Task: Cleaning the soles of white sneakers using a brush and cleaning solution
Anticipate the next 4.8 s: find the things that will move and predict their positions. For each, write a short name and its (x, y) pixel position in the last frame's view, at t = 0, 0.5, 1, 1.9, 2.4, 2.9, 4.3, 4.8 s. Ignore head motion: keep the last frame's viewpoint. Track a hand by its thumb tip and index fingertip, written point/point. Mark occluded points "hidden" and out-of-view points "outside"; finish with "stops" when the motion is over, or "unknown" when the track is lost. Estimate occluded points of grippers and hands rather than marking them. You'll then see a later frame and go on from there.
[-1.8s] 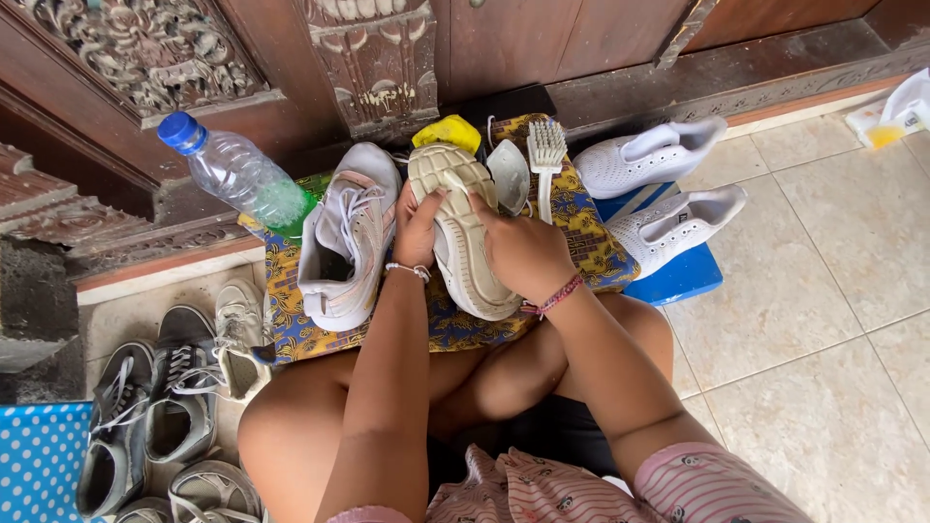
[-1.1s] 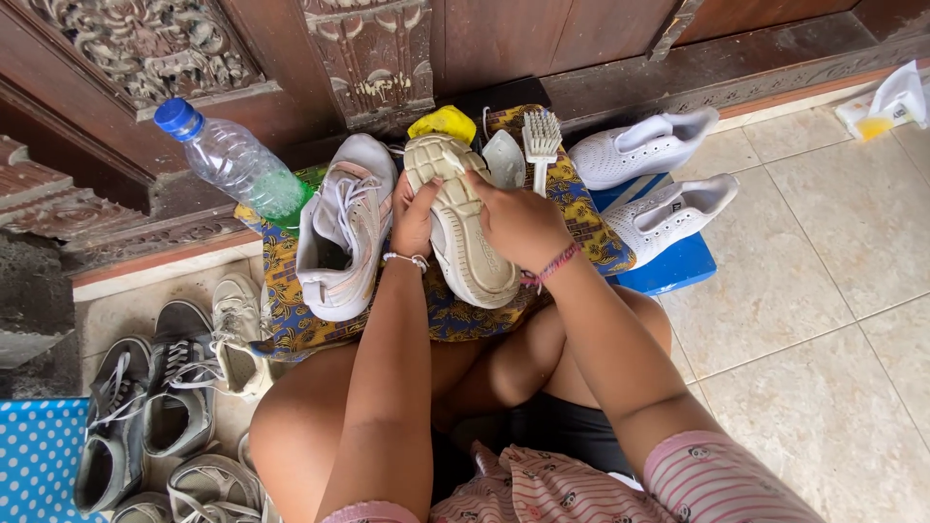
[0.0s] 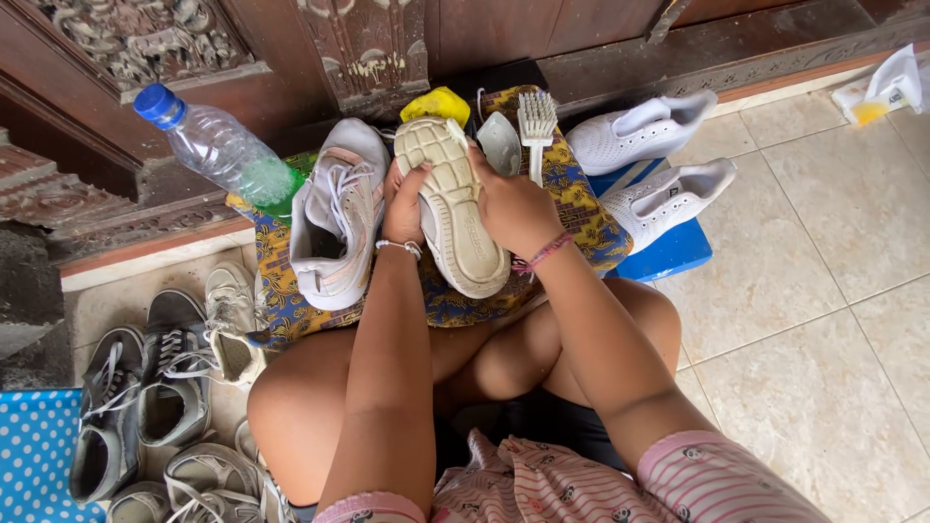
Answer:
white sneaker with beige sole: (452, 209) (450, 210) (449, 207) (450, 207) (451, 209) (450, 211) (454, 230) (456, 228)
white and green toothbrush: (466, 145) (454, 141) (430, 142) (435, 177) (442, 190) (441, 188) (433, 168) (438, 170)
left hand: (429, 163)/(424, 148) (430, 165)/(425, 151) (416, 155)/(423, 147) (413, 159)/(423, 149) (417, 162)/(426, 151) (412, 162)/(423, 155) (419, 181)/(425, 163) (420, 177)/(428, 164)
right hand: (488, 194)/(473, 156) (471, 190)/(460, 150) (450, 187)/(435, 148) (467, 226)/(447, 188) (473, 234)/(452, 202) (470, 235)/(451, 197) (462, 216)/(445, 182) (464, 213)/(446, 176)

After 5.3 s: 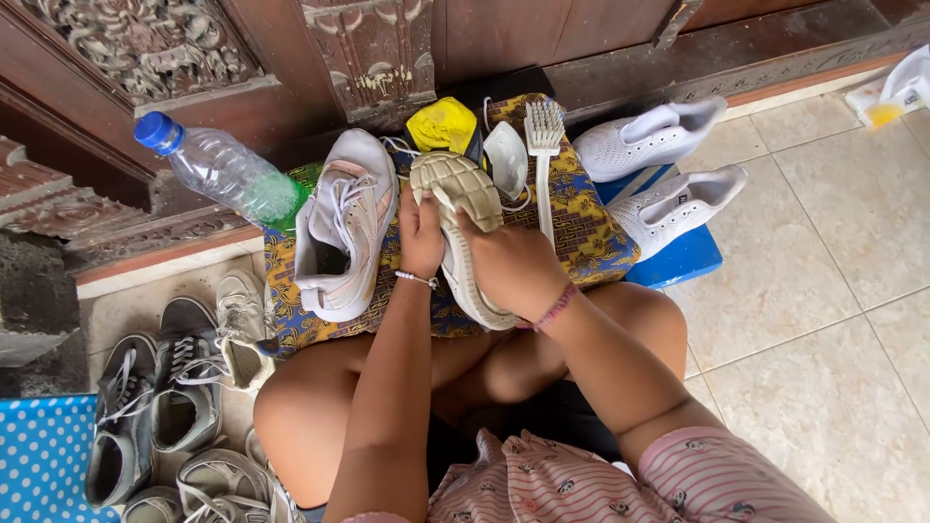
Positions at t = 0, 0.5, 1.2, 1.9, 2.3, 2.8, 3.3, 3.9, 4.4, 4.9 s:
white and green toothbrush: (453, 211) (456, 222) (477, 179) (467, 174) (492, 201) (485, 231) (466, 228) (458, 217) (455, 186) (441, 186)
right hand: (485, 250)/(463, 216) (493, 253)/(471, 229) (505, 215)/(489, 190) (490, 211)/(473, 185) (519, 238)/(499, 203) (521, 264)/(496, 237) (504, 263)/(481, 230) (502, 264)/(472, 222) (483, 220)/(460, 192) (467, 219)/(449, 203)

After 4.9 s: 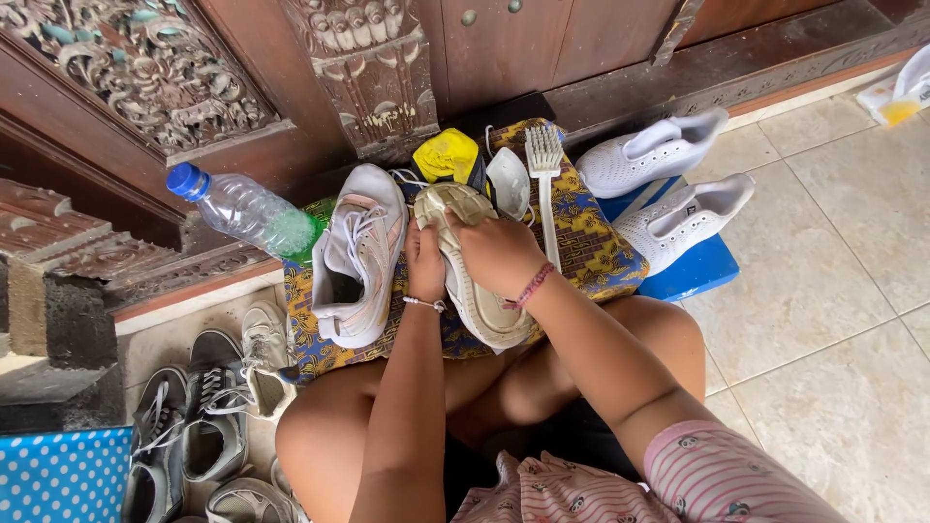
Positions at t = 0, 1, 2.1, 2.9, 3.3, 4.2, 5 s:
white and green toothbrush: (445, 212) (457, 201) (469, 218) (466, 214) (481, 255) (473, 220) (495, 216)
right hand: (471, 242)/(453, 227) (484, 240)/(467, 214) (495, 256)/(476, 232) (492, 244)/(475, 227) (508, 289)/(490, 269) (497, 254)/(482, 234) (521, 244)/(503, 221)

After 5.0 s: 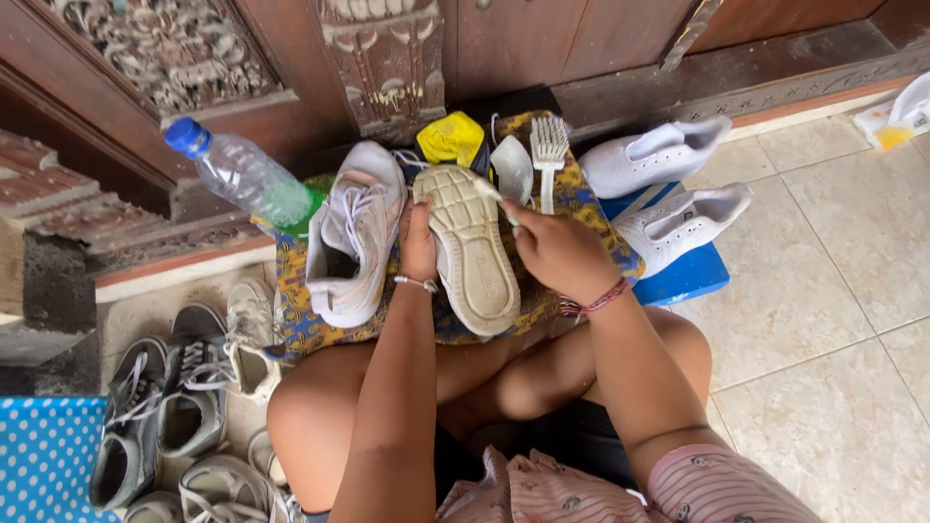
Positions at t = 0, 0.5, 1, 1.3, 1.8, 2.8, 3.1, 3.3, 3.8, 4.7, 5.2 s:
white and green toothbrush: (500, 199) (520, 165) (535, 203) (514, 254) (512, 278) (492, 199) (496, 246) (475, 209) (473, 237) (455, 216) (455, 226)
right hand: (524, 228)/(507, 205) (534, 188)/(529, 177) (558, 207)/(537, 197) (551, 267)/(524, 255) (554, 286)/(521, 277) (516, 233)/(500, 213) (538, 281)/(515, 260) (502, 233)/(486, 215) (517, 269)/(490, 242) (481, 249)/(465, 222) (480, 262)/(470, 240)

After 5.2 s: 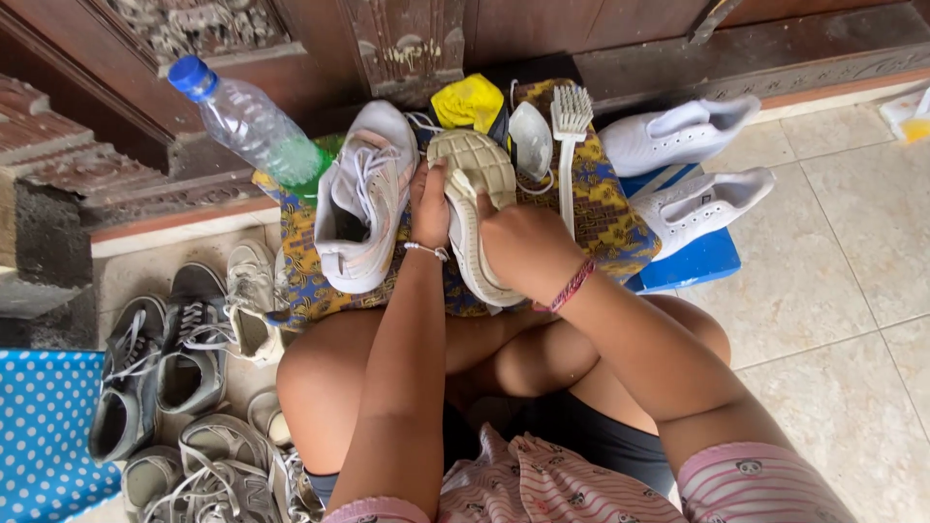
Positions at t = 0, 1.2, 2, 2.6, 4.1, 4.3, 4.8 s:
white sneaker with beige sole: (477, 216) (482, 218) (479, 219) (474, 217) (475, 200) (480, 205) (490, 200)
white and green toothbrush: (472, 192) (463, 148) (456, 153) (467, 184) (488, 177) (480, 143) (482, 139)
left hand: (442, 159)/(451, 148) (452, 163)/(455, 151) (442, 162)/(447, 153) (441, 165)/(447, 154) (443, 149)/(444, 137) (446, 151)/(436, 134) (219, 156)/(169, 142)
right hand: (496, 231)/(487, 208) (487, 198)/(476, 161) (478, 196)/(470, 161) (491, 237)/(480, 202) (516, 219)/(505, 186) (497, 186)/(491, 154) (500, 183)/(492, 142)

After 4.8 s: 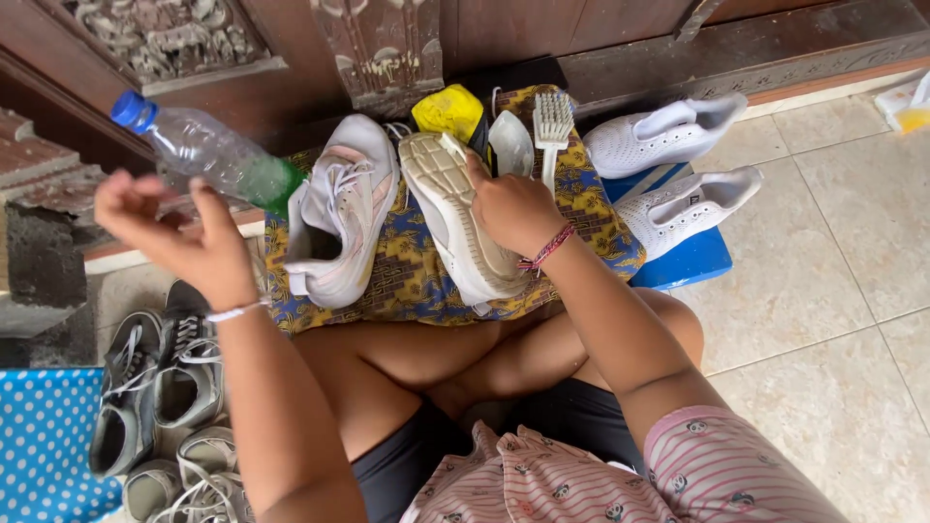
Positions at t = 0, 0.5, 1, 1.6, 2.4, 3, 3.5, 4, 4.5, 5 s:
white sneaker with beige sole: (462, 218) (462, 218) (462, 218) (462, 218) (468, 216) (477, 195) (489, 190) (479, 189) (481, 194) (486, 203)
white and green toothbrush: (461, 154) (478, 196) (450, 146) (473, 170) (481, 172) (485, 165) (483, 128) (496, 185) (490, 189) (469, 171)
clear plastic bottle with blue cap: (205, 151) (233, 138) (278, 144) (284, 162) stops
left hand: (191, 185)/(136, 175) (302, 184)/(258, 145) (329, 185)/(285, 143) (345, 202)/(271, 149) (484, 245)/(428, 233) (493, 166)/(467, 166) (491, 174)/(451, 146) (465, 173)/(429, 148) (470, 184)/(435, 157) (481, 197)/(455, 164)
right hand: (480, 197)/(471, 156) (509, 239)/(492, 210) (471, 195)/(460, 160) (497, 209)/(484, 181) (510, 199)/(484, 172) (521, 202)/(483, 158) (509, 174)/(493, 139) (542, 225)/(513, 192) (539, 229)/(507, 198) (502, 209)/(478, 175)

